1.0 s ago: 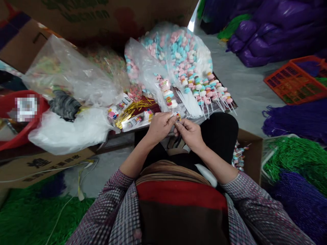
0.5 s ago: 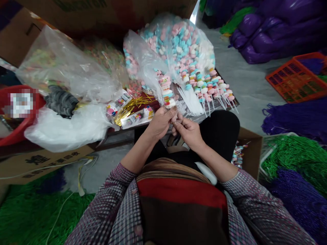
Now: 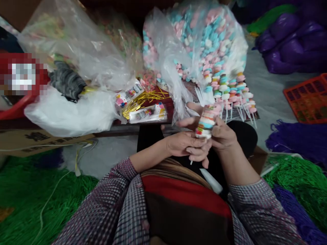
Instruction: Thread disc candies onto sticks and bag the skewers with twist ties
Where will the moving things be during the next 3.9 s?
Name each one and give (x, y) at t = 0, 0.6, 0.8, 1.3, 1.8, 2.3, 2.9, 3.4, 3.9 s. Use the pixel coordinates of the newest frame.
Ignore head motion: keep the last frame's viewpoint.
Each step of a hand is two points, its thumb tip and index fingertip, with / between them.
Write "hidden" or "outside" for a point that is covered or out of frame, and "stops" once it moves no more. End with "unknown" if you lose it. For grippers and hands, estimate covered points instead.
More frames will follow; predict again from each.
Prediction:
candy skewer in clear wrapper: (206, 122) (183, 99) (170, 95) (135, 85) (139, 86) (151, 86) (168, 95) (161, 87) (159, 91)
gold twist tie: hidden hidden hidden (161, 74) (157, 87) (156, 98) (158, 99) (159, 99) (161, 102)
left hand: (206, 141)/(198, 148) (182, 108)/(179, 120) (166, 105)/(161, 112) (138, 94)/(141, 102) (142, 92)/(144, 100) (152, 97)/(151, 104) (161, 106)/(157, 113) (157, 93)/(158, 105) unknown
right hand: (214, 129)/(190, 110) (178, 98)/(177, 94) (165, 95)/(165, 92) (158, 95)/(157, 98) (158, 86)/(161, 93) (157, 101)/(158, 105) (157, 104)/(158, 102) (158, 98)/(161, 104) (164, 102)/(162, 106)

